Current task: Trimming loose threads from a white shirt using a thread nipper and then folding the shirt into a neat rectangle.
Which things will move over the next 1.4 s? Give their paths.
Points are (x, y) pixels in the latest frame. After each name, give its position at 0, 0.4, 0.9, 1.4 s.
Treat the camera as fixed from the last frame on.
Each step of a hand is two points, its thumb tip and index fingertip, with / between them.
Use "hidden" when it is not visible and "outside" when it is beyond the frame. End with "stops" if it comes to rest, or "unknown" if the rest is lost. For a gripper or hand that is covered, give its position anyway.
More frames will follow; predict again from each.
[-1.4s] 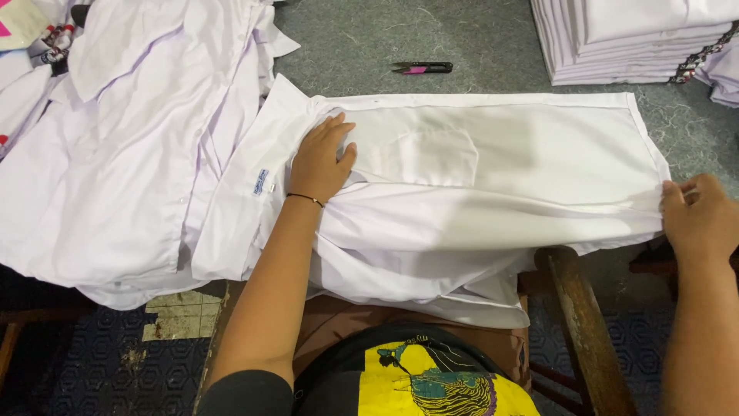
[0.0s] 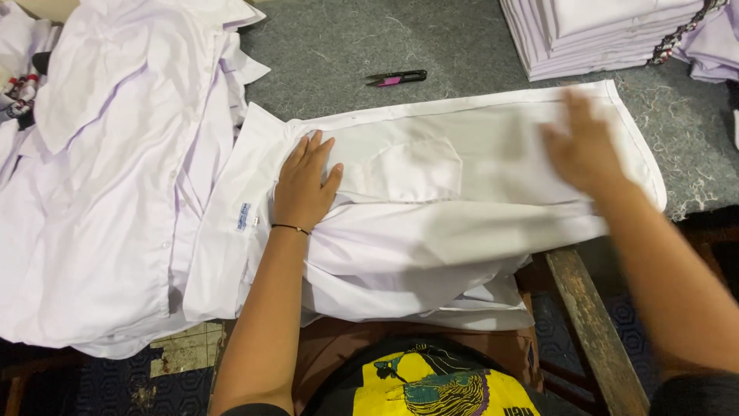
right hand: (546, 129)/(559, 97) (467, 147)/(464, 112) (571, 114)/(582, 88) (476, 177)/(473, 139)

